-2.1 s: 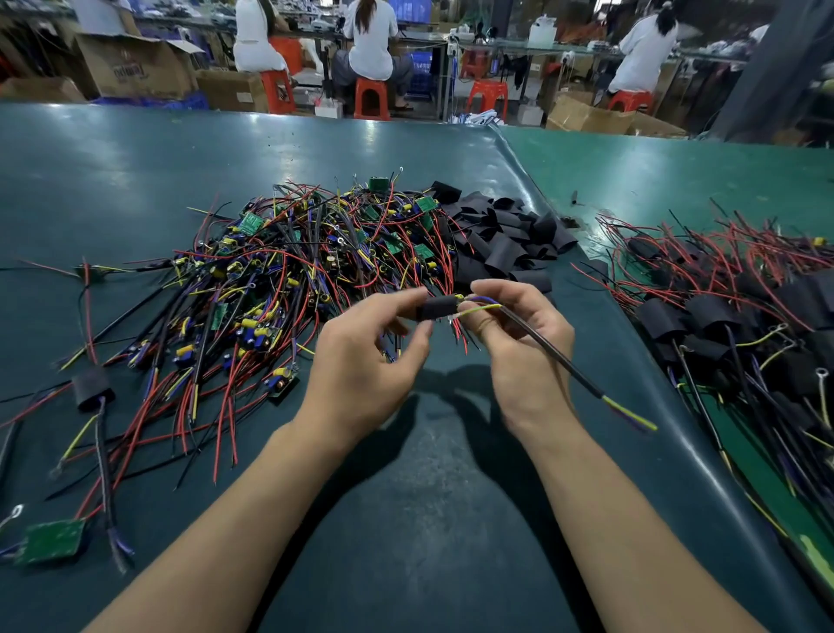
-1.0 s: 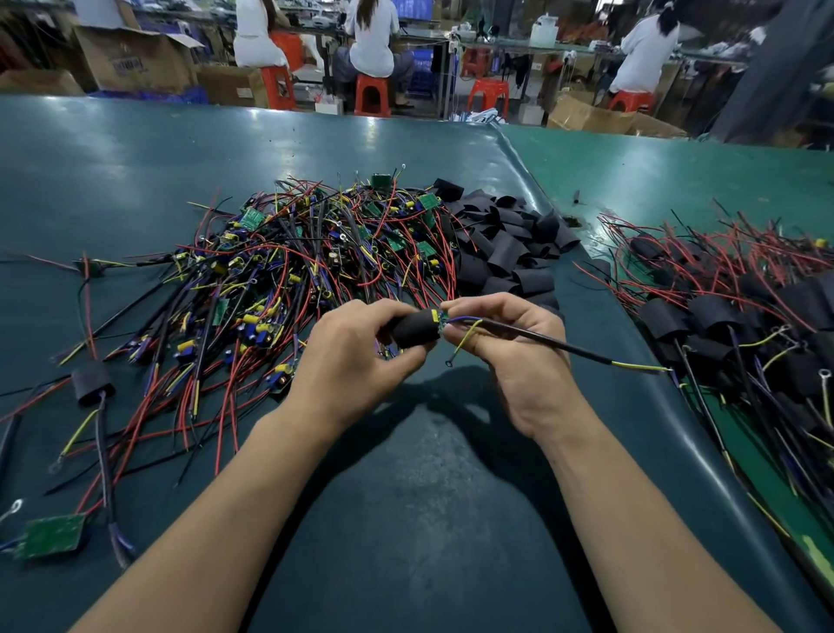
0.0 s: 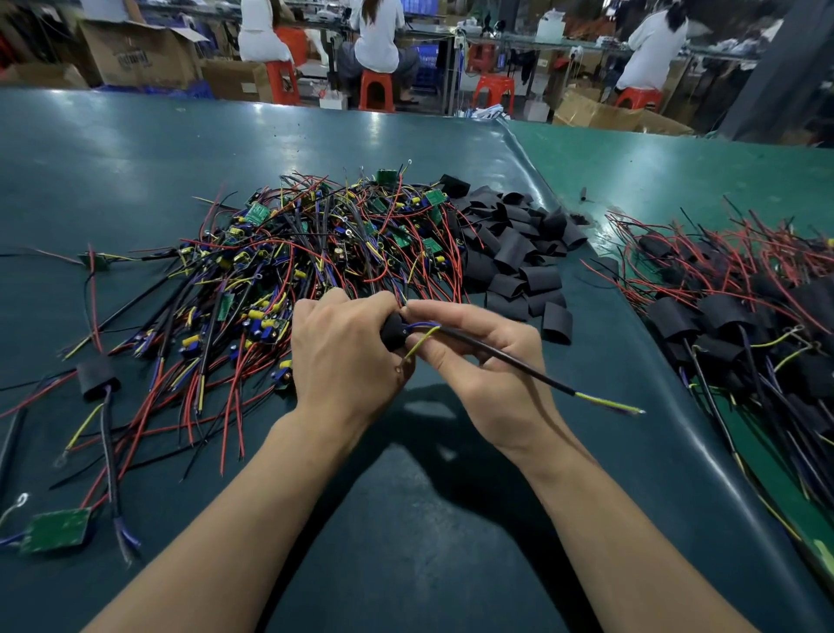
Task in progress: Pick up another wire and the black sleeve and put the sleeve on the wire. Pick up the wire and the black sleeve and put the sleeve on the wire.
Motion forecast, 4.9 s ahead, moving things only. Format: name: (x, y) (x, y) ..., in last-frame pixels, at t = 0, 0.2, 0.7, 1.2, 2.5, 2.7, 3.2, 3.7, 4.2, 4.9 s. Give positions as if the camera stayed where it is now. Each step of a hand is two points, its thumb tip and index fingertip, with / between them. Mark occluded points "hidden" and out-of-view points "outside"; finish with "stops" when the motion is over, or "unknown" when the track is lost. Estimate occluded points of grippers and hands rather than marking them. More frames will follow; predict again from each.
wire assembly with circuit board: (430, 328) (429, 328) (489, 316) (697, 337) stops
black sleeve: (394, 332) (394, 334) (441, 313) (696, 304) stops
wire assembly with circuit board: hidden hidden hidden hidden (477, 288) (447, 317) (465, 315) (506, 280) (567, 291) (586, 269)
black sleeve: (556, 322) (556, 322) (556, 322) (556, 322) (556, 322) (556, 322) hidden hidden hidden (448, 360)
left hand: (402, 340)/(385, 342) (403, 347)/(389, 341) (426, 325)/(397, 258) (415, 324)/(393, 291) (470, 350)/(475, 347) (400, 274)/(426, 338) (415, 276)/(415, 282) (413, 279)/(433, 317) (386, 272)/(440, 327) (453, 364)/(459, 335)
right hand: (411, 345)/(409, 306) (413, 349)/(406, 308) (441, 320)/(443, 298) (612, 297)/(622, 295) (469, 300)/(467, 267) (442, 329)/(429, 304) (486, 300)/(464, 271) (496, 285)/(485, 270) (540, 283)/(542, 293) (556, 261)/(568, 253)

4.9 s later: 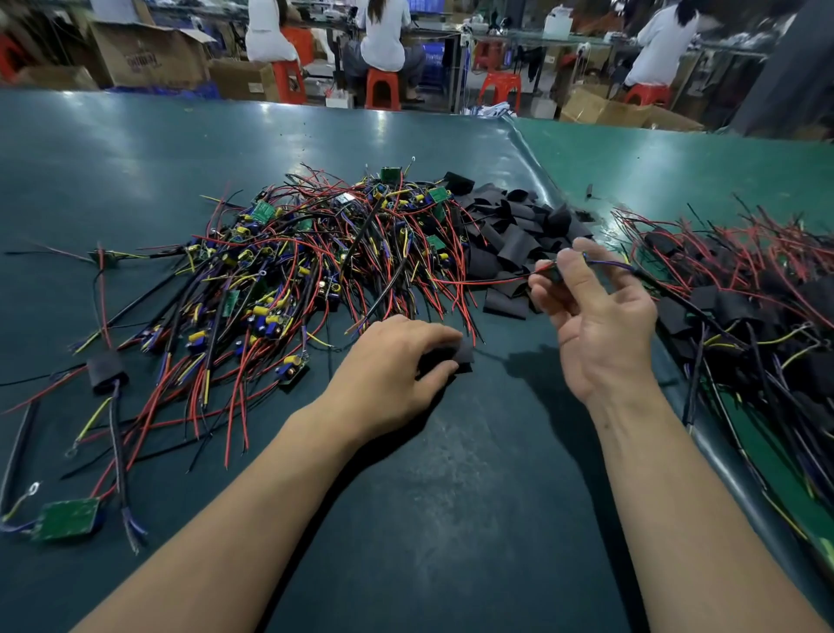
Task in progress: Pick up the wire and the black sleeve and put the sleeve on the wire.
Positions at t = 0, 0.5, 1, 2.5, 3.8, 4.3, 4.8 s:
wire assembly with circuit board: (589, 264) (604, 275) (614, 273) (516, 288) (498, 292) stops
black sleeve: (450, 355) (432, 344) (425, 341) (439, 314) stops
left hand: (455, 359)/(461, 331) (437, 354)/(432, 343) (435, 340)/(434, 309) (444, 332)/(442, 293) (439, 325)/(437, 292) stops
right hand: (559, 256)/(571, 248) (537, 282)/(551, 260) (551, 273)/(562, 257) (468, 301)/(470, 276) (478, 288)/(485, 313) (475, 283)/(482, 297) (475, 289)/(481, 313)

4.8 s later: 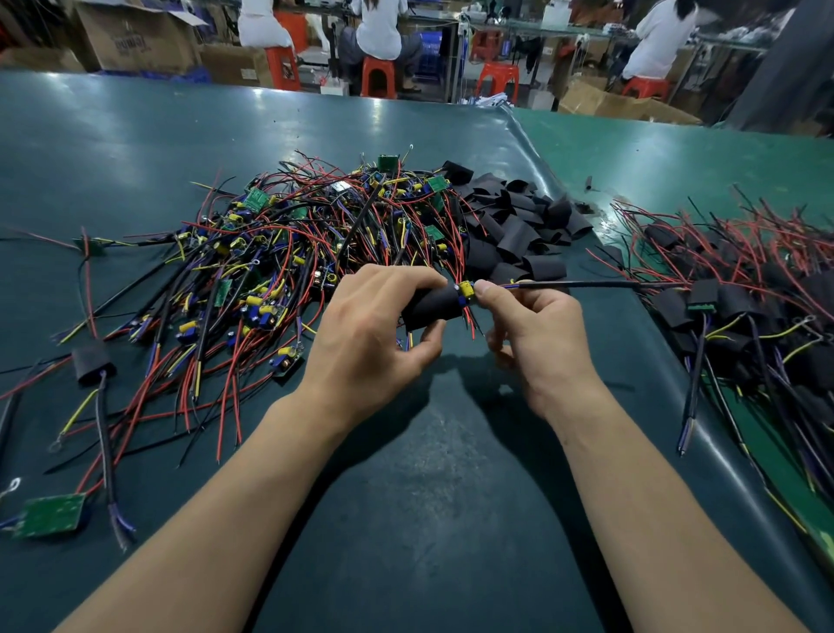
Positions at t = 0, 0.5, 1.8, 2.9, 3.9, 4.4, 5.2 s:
wire assembly with circuit board: (495, 286) (489, 286) (490, 276) (512, 275) (671, 345) stops
black sleeve: (431, 305) (430, 306) (439, 310) (462, 284) (637, 316) stops
wire assembly with circuit board: hidden hidden hidden hidden hidden (486, 324) (520, 284)
left hand: (436, 320)/(438, 282) (436, 319)/(438, 285) (440, 327)/(444, 315) (435, 312)/(439, 296) (391, 295)/(386, 297) (455, 309)/(475, 290) (448, 333)/(445, 322)
right hand: (475, 280)/(481, 304) (465, 280)/(476, 311) (470, 281)/(467, 274) (475, 282)/(472, 278) (555, 302)/(551, 287) (462, 297)/(487, 232) (513, 253)/(488, 262)

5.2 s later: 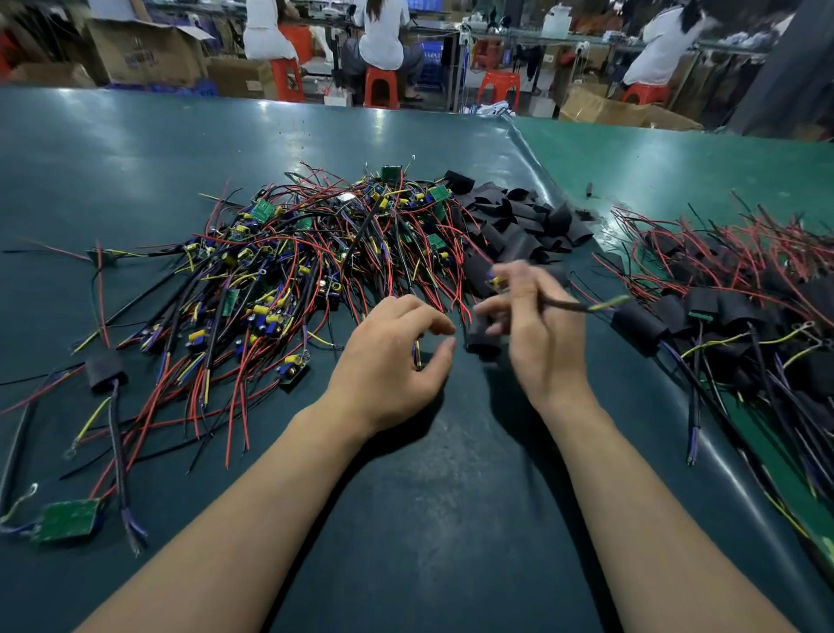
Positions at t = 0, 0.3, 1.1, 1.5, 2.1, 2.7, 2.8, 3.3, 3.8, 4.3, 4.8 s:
wire assembly with circuit board: (521, 292) (527, 301) (595, 281) (613, 264) (595, 262) (573, 278) (570, 280) (574, 286) (575, 287) (566, 287) (516, 283)
black sleeve: (482, 338) (450, 357) (430, 395) (428, 373) (401, 311) (404, 307) (402, 305) (409, 308) (410, 308) (379, 291) (417, 315)
left hand: (450, 341)/(448, 330) (461, 363)/(465, 337) (437, 402)/(459, 376) (448, 380)/(456, 344) (422, 317)/(401, 265) (424, 313)/(400, 260) (422, 308)/(397, 259) (426, 317)/(409, 263) (427, 318)/(414, 269) (404, 295)/(376, 248) (435, 330)/(427, 275)
right hand: (514, 262)/(489, 271) (515, 259)/(474, 289) (601, 247)/(579, 266) (614, 239)/(607, 250) (580, 252)/(593, 264) (553, 267)/(566, 275) (550, 269)/(561, 277) (554, 276)/(566, 282) (558, 276)/(570, 285) (546, 279)/(556, 281) (506, 280)/(508, 275)

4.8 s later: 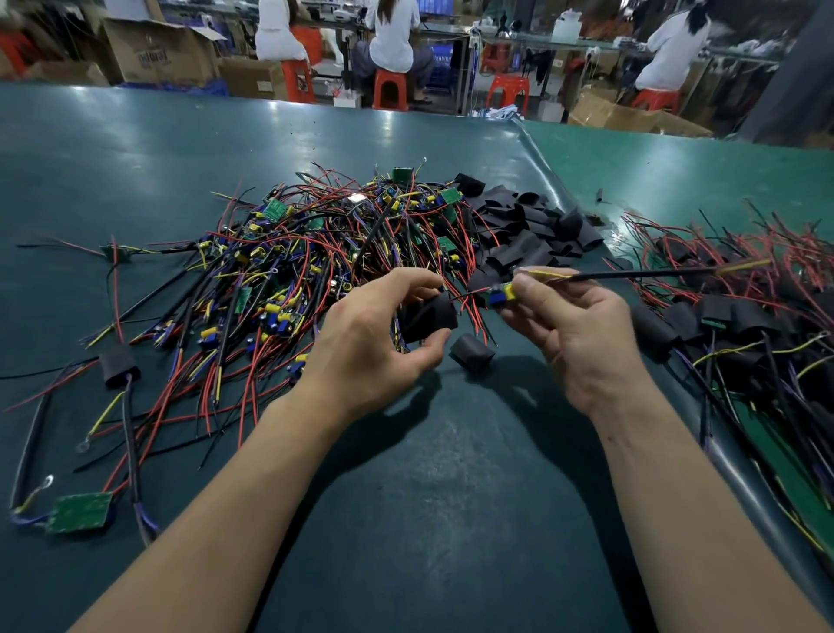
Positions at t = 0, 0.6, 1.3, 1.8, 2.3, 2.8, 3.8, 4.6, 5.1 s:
wire assembly with circuit board: (529, 286) (508, 297) (509, 303) (493, 307) (506, 294) (499, 289) (464, 304) (479, 297) (467, 301)
black sleeve: (429, 316) (436, 315) (438, 322) (435, 324) (446, 298) (440, 293) (430, 282) (442, 294) (438, 297)
left hand: (446, 331)/(440, 276) (452, 326)/(445, 276) (455, 332)/(451, 286) (458, 333)/(457, 285) (444, 322)/(427, 274) (434, 320)/(422, 247) (416, 265)/(411, 260) (426, 275)/(422, 288) (421, 273)/(420, 285)
right hand: (519, 283)/(521, 278) (497, 299)/(495, 293) (491, 303)/(495, 304) (473, 315)/(471, 310) (492, 301)/(489, 296) (481, 295)/(488, 295) (463, 301)/(465, 299) (468, 289)/(471, 289) (454, 301)/(453, 298)

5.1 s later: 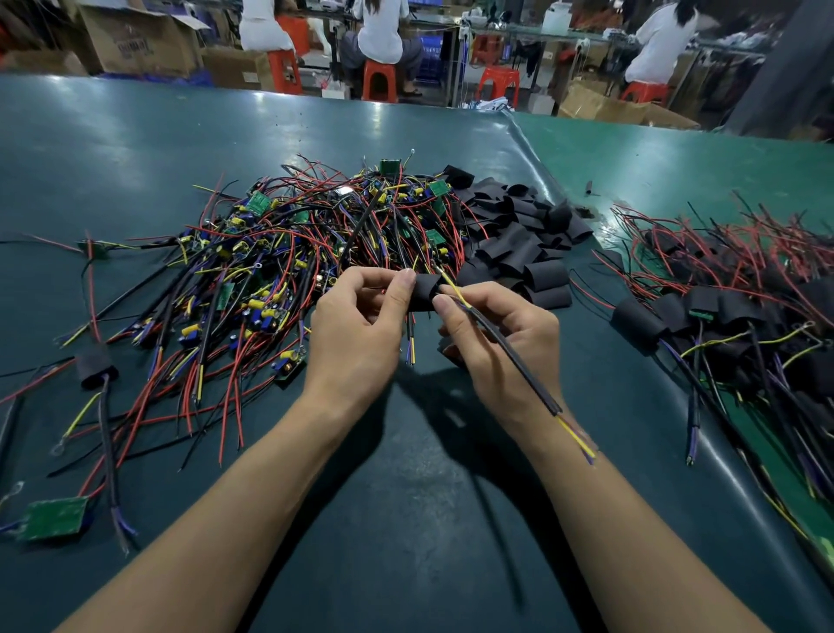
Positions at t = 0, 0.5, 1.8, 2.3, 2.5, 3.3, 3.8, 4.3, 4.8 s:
wire assembly with circuit board: (453, 295) (520, 277) (669, 342) stops
black sleeve: (424, 291) (463, 266) (668, 310) stops
wire assembly with circuit board: hidden hidden hidden (411, 313) (464, 347) (504, 309) (520, 314) (465, 345) (437, 328)
black sleeve: (450, 350) (450, 350) (450, 350) (450, 350) (452, 354) (459, 364) (427, 353) (421, 341) (398, 335)
left hand: (407, 267)/(406, 279) (401, 260)/(404, 291) (398, 318)/(375, 296) (375, 278)/(396, 258) (447, 325)/(473, 300) (465, 376)/(484, 330) (450, 354)/(447, 321) (421, 325)/(436, 301) (419, 277)/(437, 298)
right hand: (440, 295)/(439, 292) (502, 259)/(496, 280) (605, 295)/(605, 294) (538, 285)/(537, 272) (428, 351)/(419, 340) (521, 262)/(499, 280) (518, 251)/(492, 280) (463, 290)/(447, 326) (452, 319)/(429, 323)

